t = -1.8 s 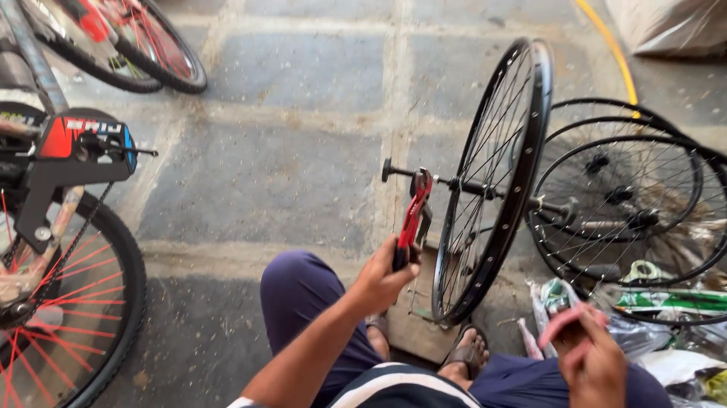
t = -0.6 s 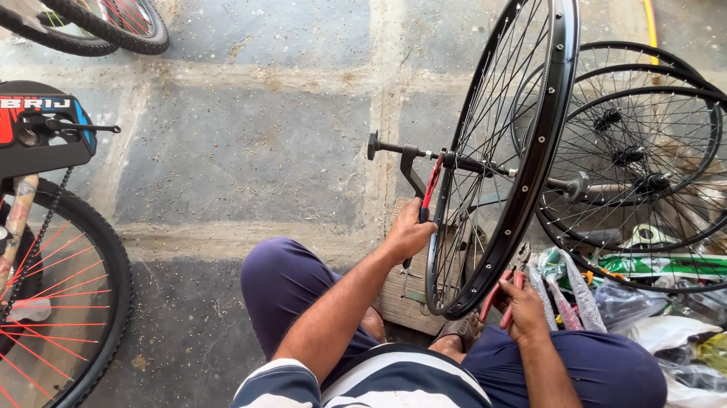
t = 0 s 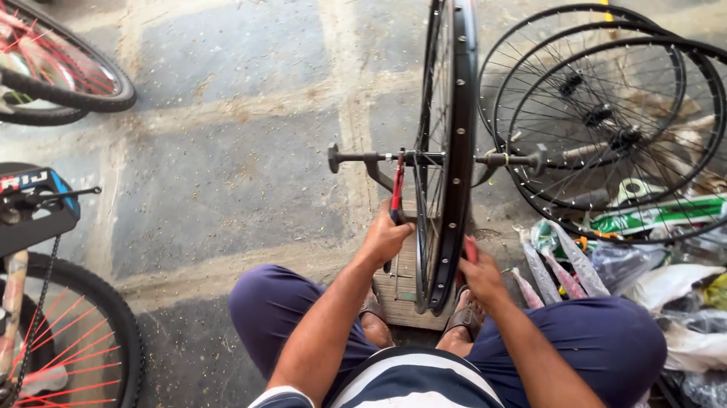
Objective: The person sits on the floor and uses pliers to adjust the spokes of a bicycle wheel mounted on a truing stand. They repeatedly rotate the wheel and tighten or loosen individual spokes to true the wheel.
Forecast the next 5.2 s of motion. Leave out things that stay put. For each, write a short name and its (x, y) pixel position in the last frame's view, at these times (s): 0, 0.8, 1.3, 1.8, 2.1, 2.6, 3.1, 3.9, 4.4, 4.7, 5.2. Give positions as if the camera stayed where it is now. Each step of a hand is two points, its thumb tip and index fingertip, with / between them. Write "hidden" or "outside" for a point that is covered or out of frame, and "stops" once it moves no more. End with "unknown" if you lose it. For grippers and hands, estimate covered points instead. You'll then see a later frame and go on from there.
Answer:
red slip-joint pliers with black grips: (396, 197) (398, 191) (399, 191) (398, 191) (398, 191) (400, 190) (400, 193) (406, 195) (411, 192) stops
steel pliers with red handles: (469, 244) (471, 208) (489, 144) (487, 136) (479, 216) hidden hidden (460, 194) (457, 202) (472, 205) (464, 201)
left hand: (414, 225)/(400, 201) (418, 222)/(392, 192) (419, 222)/(399, 191) (420, 221)/(396, 188) (420, 224)/(395, 192) (421, 222)/(389, 189) (420, 223)/(394, 190) (422, 224)/(394, 190) (425, 223)/(395, 192) (423, 219)/(397, 186) (422, 218)/(395, 180)
right hand: (451, 253)/(447, 246) (449, 220)/(446, 213) (477, 163)/(486, 139) (471, 145)/(478, 134) (464, 227)/(463, 212) (448, 188)/(436, 192) (450, 185)/(447, 173) (440, 200)/(442, 183) (440, 201)/(445, 179) (457, 205)/(457, 193) (445, 204)/(449, 185)

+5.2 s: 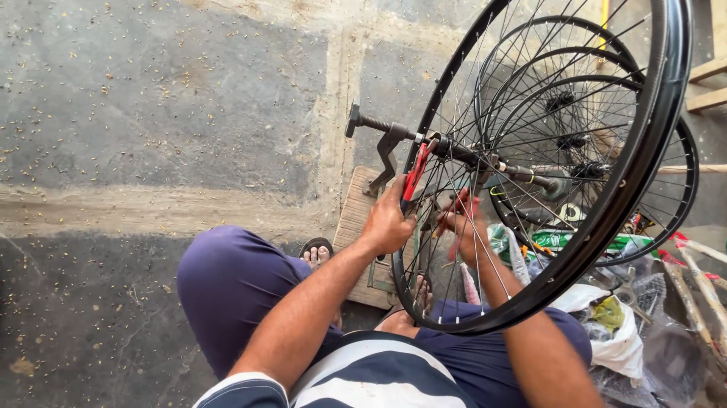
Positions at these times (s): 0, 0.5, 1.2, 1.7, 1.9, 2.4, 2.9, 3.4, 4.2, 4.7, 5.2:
black spoked bicycle wheel: (513, 153) (513, 153) (513, 153) (513, 153) (513, 153) (513, 153) (480, 161) (457, 149) (450, 145) (515, 173) (522, 178)
red slip-joint pliers with black grips: (413, 184) (412, 183) (413, 178) (407, 185) (391, 198) (535, 325) (489, 259) (449, 267) stops
steel pliers with red handles: (463, 210) (466, 206) (472, 213) (458, 256) (491, 262) (598, 311) (514, 227) (457, 245) (466, 258) stops
left hand: (417, 216)/(398, 166) (416, 216)/(399, 168) (417, 214)/(400, 168) (422, 208)/(419, 179) (405, 220)/(407, 204) (513, 392)/(547, 358) (451, 329)/(465, 289) (398, 308)/(401, 295) (411, 227)/(405, 233) (507, 232)/(509, 198) (530, 304)/(512, 215)
right hand: (445, 208)/(451, 188) (444, 208)/(453, 185) (458, 213)/(455, 203) (454, 243)/(448, 221) (469, 269)/(469, 252) (523, 295)/(525, 284) (487, 225)/(501, 218) (454, 239)/(467, 233) (484, 159)/(479, 157) (483, 159)/(480, 168) (490, 156)/(488, 178)

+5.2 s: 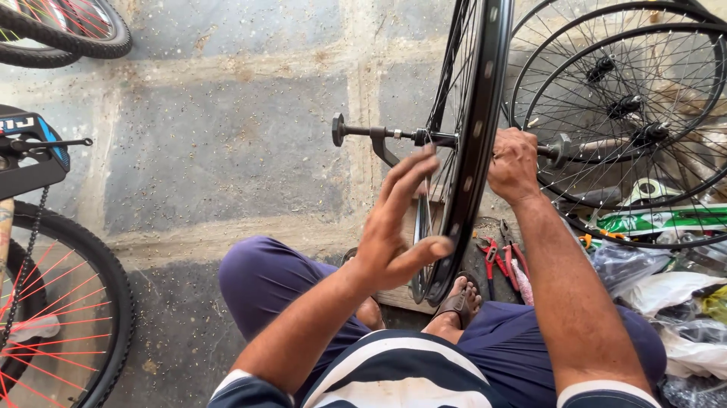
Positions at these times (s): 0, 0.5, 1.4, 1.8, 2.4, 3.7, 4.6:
black spoked bicycle wheel: (459, 141) (462, 141) (471, 176) (470, 176) (463, 175) (475, 160) (487, 159)
left hand: (444, 246)/(432, 171) (386, 259)/(386, 257) (410, 314)/(413, 297) (409, 313)/(412, 294) (430, 317)/(418, 298) (440, 252)/(431, 218) (436, 241)/(439, 233)
right hand: (478, 135)/(485, 159) (476, 139)/(485, 157) (475, 149)/(470, 142) (477, 148)/(471, 143) (477, 148)/(471, 142) (424, 259)/(427, 253) (459, 276)/(456, 267)

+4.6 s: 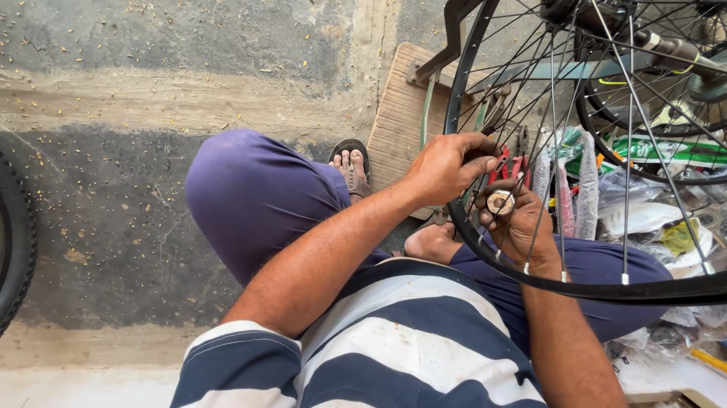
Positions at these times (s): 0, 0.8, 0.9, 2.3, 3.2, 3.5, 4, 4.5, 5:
black spoked bicycle wheel: (602, 57) (608, 63) (608, 56) (607, 58) (625, 32) (610, 24) (612, 41) (595, 50) (602, 30)
small round metal spoke key: (500, 203) (477, 196) (478, 202) (468, 194) (489, 227) (477, 200) (495, 224) (465, 198) (463, 193)
left hand: (495, 162)/(494, 149) (493, 174)/(487, 160) (492, 193)/(479, 176) (469, 207)/(471, 179) (481, 231)/(501, 220) (487, 208)/(473, 176) (492, 237)/(511, 218) (465, 211)/(476, 187) (478, 204)/(456, 184)
right hand: (498, 200)/(493, 188) (477, 211)/(473, 192) (479, 212)/(477, 192) (486, 248)/(489, 244) (530, 266)/(538, 255) (461, 234)/(468, 231) (489, 248)/(494, 246) (487, 249)/(494, 248) (480, 250)/(477, 233)

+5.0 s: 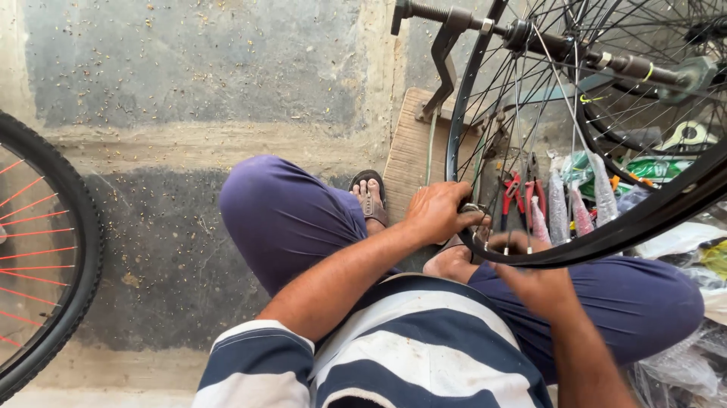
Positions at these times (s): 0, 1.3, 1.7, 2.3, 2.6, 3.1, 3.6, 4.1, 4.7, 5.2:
black spoked bicycle wheel: (574, 57) (571, 88) (568, 91) (572, 88) (573, 92) (567, 85) (574, 80) (574, 70) (570, 48) (567, 41)
small round metal spoke key: (470, 211) (469, 213) (471, 213) (483, 208) (503, 245) (487, 228) (478, 218) (487, 204) hidden hidden
left hand: (485, 220)/(464, 204) (488, 180)/(481, 152) (489, 179)/(480, 151) (496, 181)/(484, 157) (516, 188)/(501, 181) (511, 187)/(495, 172) (503, 183)/(487, 159) (495, 182)/(473, 137) (484, 181)/(468, 136) (490, 178)/(470, 133)
right hand: (489, 263)/(485, 246) (477, 223)/(469, 210) (477, 218)/(473, 206) (460, 212)/(472, 188) (506, 239)/(499, 226) (494, 231)/(481, 214) (473, 227)/(481, 217) (488, 202)/(484, 191) (467, 201)/(463, 190) (459, 201)/(460, 183)

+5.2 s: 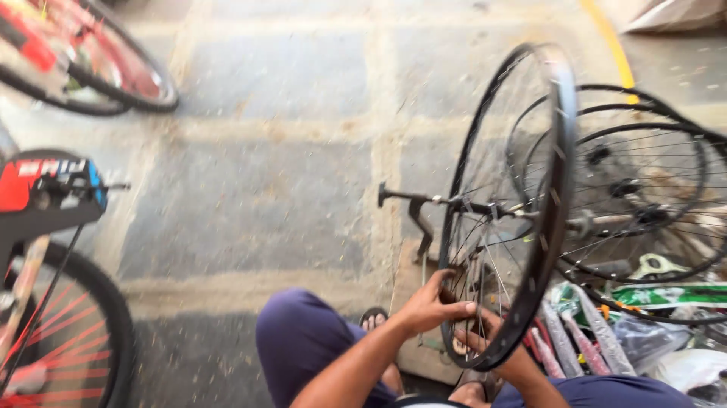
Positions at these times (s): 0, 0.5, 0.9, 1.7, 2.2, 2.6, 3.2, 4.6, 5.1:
black spoked bicycle wheel: (502, 209) (493, 208) (510, 221) (509, 243) (509, 239) (510, 245) (511, 247) (510, 218) (515, 223)
left hand: (473, 308)/(454, 274) (468, 302)/(451, 268) (491, 384)/(482, 356) (459, 381)/(461, 359) (448, 373)/(449, 347) (450, 378)/(453, 359) (463, 387)/(462, 366) (482, 353)/(470, 330) (471, 301)/(470, 293)
right hand: (455, 332)/(455, 317) (450, 337)/(448, 306) (484, 313)/(485, 309) (476, 336)/(473, 342) (479, 337)/(474, 348) (474, 342)/(470, 349) (486, 335)/(479, 333) (476, 382)/(482, 370) (479, 352)/(476, 337)

